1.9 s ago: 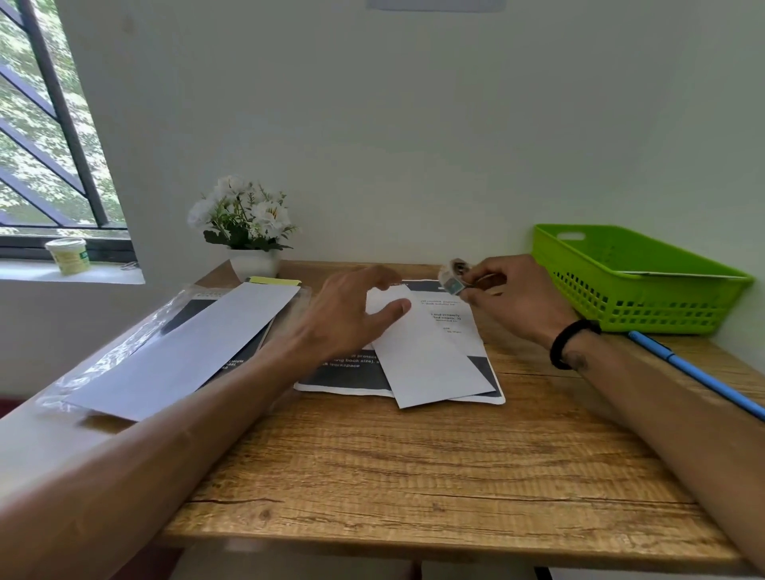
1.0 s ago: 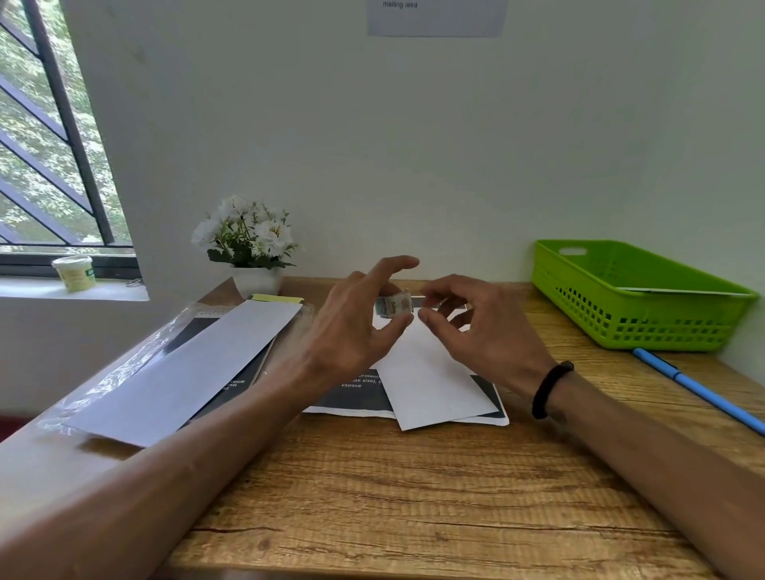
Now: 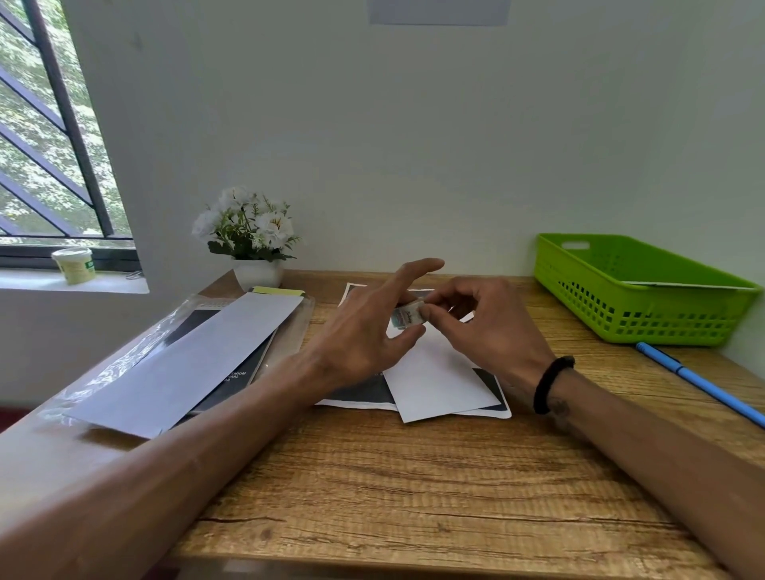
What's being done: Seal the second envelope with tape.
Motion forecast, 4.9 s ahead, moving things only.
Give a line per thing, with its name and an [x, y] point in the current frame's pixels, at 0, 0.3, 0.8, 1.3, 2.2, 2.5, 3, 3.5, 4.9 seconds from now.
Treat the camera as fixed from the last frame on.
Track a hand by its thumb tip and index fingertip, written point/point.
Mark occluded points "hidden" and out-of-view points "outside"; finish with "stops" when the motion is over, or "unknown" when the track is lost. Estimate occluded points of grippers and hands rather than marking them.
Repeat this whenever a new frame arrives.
small roll of stamps: [406, 315] [407, 317] [407, 315] [407, 317] [399, 311] [400, 306] [355, 299] hidden [328, 313]
single postage stamp: hidden hidden hidden hidden [420, 307] [423, 303] [435, 301] [443, 301] [473, 360]
long white envelope: [430, 366] [430, 366] [430, 366] [430, 366] [430, 366] [430, 366] [430, 366] [419, 358] [413, 331]
left hand: [426, 327]/[438, 258] [428, 327]/[441, 258] [425, 325]/[436, 256] [426, 328]/[440, 259] [415, 323]/[431, 256] [417, 316]/[428, 267] [362, 307]/[373, 282] [393, 318]/[383, 295] [445, 360]/[470, 342]
right hand: [424, 306]/[426, 304] [426, 307]/[428, 304] [425, 310]/[429, 313] [424, 309]/[425, 309] [431, 300]/[434, 302] [437, 295]/[440, 297] [448, 295]/[450, 301] [447, 300]/[454, 301] [481, 357]/[480, 355]

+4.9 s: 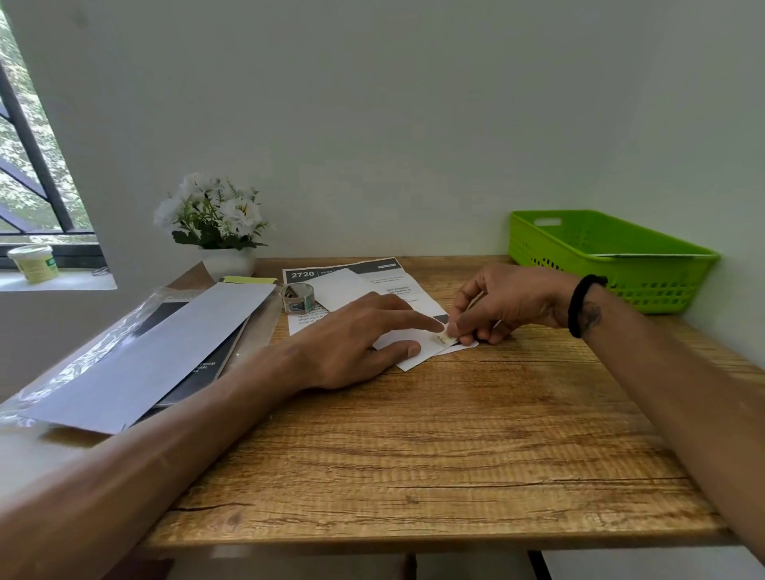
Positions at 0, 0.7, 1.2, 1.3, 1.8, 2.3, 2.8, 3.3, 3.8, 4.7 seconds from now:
left hand: [417, 340]/[441, 320] [416, 339]/[437, 335] [417, 340]/[437, 335] [417, 340]/[437, 335] [417, 340]/[437, 335] [417, 341]/[436, 336] [417, 340]/[433, 334] [416, 340]/[427, 327] stops
right hand: [453, 335]/[452, 333] [451, 336]/[453, 332] [447, 319]/[460, 322] [439, 319]/[458, 324] [439, 319]/[456, 323] [461, 337]/[459, 329] [443, 342]/[457, 330] [438, 347]/[453, 329] [430, 335]/[450, 327] [427, 331]/[446, 323]

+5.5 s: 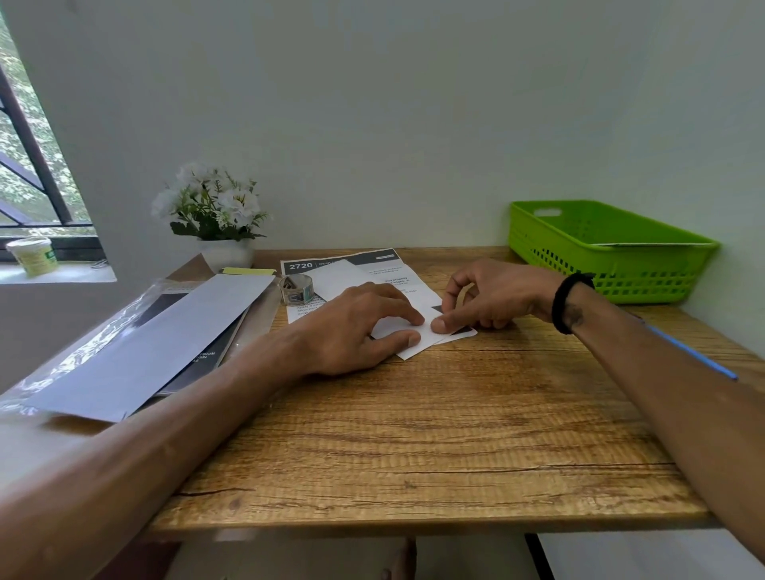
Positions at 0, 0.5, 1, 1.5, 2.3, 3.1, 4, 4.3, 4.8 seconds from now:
long white envelope: [381, 304] [381, 304] [381, 304] [381, 304] [381, 304] [392, 312] [394, 291] [396, 290] [396, 243]
left hand: [416, 330]/[424, 318] [415, 329]/[425, 318] [415, 330]/[424, 317] [415, 331]/[424, 317] [415, 331]/[424, 317] [377, 262]/[368, 256] [367, 261]/[354, 262] [370, 288]/[355, 267] [365, 256]/[367, 254]
right hand: [430, 327]/[444, 315] [451, 314]/[445, 310] [455, 320]/[443, 309] [458, 325]/[443, 310] [441, 322]/[440, 312] [423, 309]/[439, 309] [422, 308]/[433, 310] [423, 304]/[435, 304] [436, 264]/[440, 257]

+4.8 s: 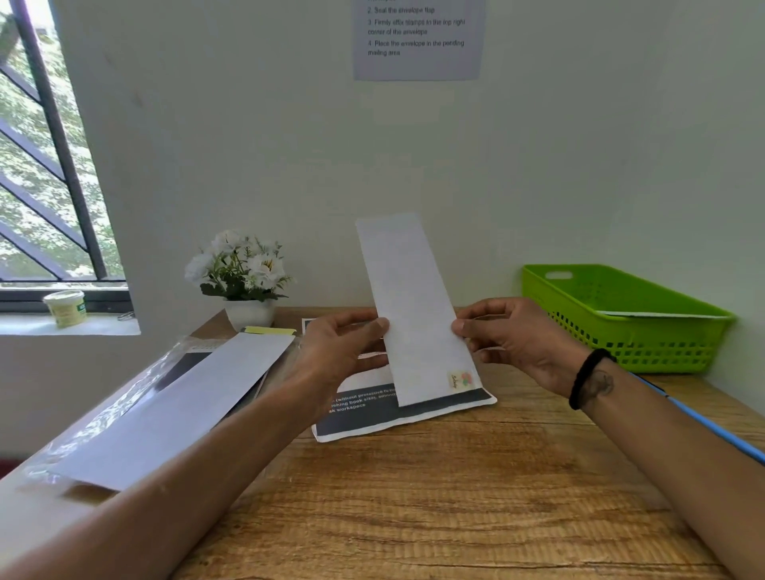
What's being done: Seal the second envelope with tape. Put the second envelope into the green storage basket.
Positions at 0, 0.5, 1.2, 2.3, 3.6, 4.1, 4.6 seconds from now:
single postage stamp: [460, 379] [482, 358] [394, 445] [270, 241] [370, 147] [398, 137] [570, 63]
long white envelope: [415, 310] [409, 302] [408, 365] [367, 284] [405, 259] [422, 255] [558, 208]
left hand: [385, 322]/[387, 319] [389, 310]/[392, 337] [394, 319]/[402, 341] [381, 299]/[388, 304] [392, 345]/[394, 319] [404, 338]/[400, 318] [547, 297]/[534, 272]
right hand: [454, 331]/[457, 322] [463, 302]/[461, 298] [475, 295]/[485, 290] [438, 336]/[436, 316] [436, 342]/[444, 335] [453, 341]/[460, 334] [633, 306]/[639, 293]

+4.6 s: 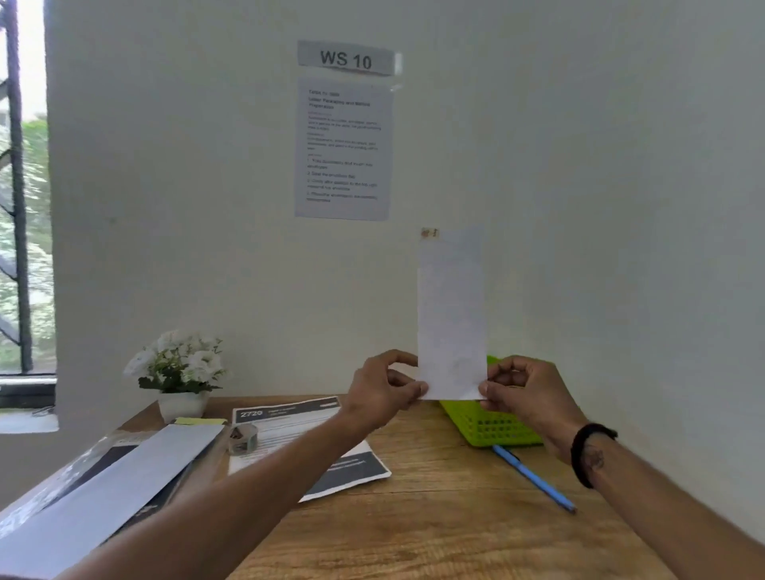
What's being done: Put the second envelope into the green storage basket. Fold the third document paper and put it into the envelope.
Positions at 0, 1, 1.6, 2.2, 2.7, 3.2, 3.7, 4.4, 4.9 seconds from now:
long white envelope: [452, 313] [515, 390] [514, 389] [513, 394] [538, 392] stops
printed document sheet numbered 2720: [299, 440] [299, 440] [299, 440] [299, 440] [299, 440] [349, 466] [349, 462] [353, 459] [359, 461]
left hand: [427, 387]/[419, 367] [503, 387]/[505, 382] [511, 389]/[506, 382] [496, 399]/[497, 392] [372, 420]/[356, 409] [384, 464]/[374, 439] [338, 445]/[322, 423] [306, 414]/[305, 403] [308, 411]/[309, 406]
right hand: [484, 393]/[488, 383] [566, 388]/[551, 387] [546, 381]/[536, 380] [548, 404]/[538, 394] [480, 427]/[469, 416] [377, 419]/[387, 433] [367, 430]/[383, 414] [401, 413]/[405, 391] [402, 407]/[406, 394]

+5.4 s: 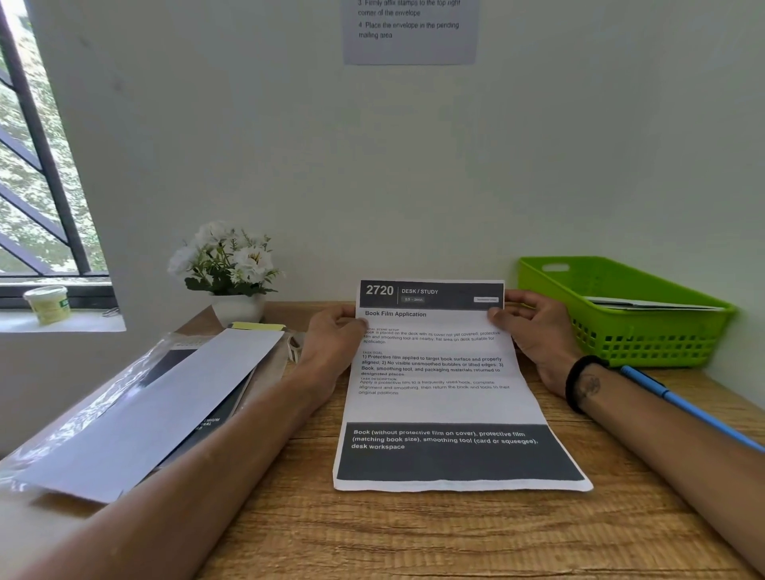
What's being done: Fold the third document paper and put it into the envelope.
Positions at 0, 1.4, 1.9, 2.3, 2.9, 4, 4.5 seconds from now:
printed document sheet numbered 2720: [440, 378] [432, 374] [432, 372] [431, 371] [427, 360] [429, 352] [429, 337]
left hand: [364, 321]/[371, 316] [348, 322]/[353, 311] [339, 328]/[361, 316] [340, 332]/[370, 321] [341, 302]/[365, 309] [373, 330]/[368, 314] [354, 332]/[366, 319]
right hand: [489, 313]/[495, 299] [487, 321]/[493, 310] [486, 323]/[489, 312] [500, 310]/[487, 306] [478, 321]/[482, 302] [479, 321]/[481, 306] [483, 325]/[475, 312]

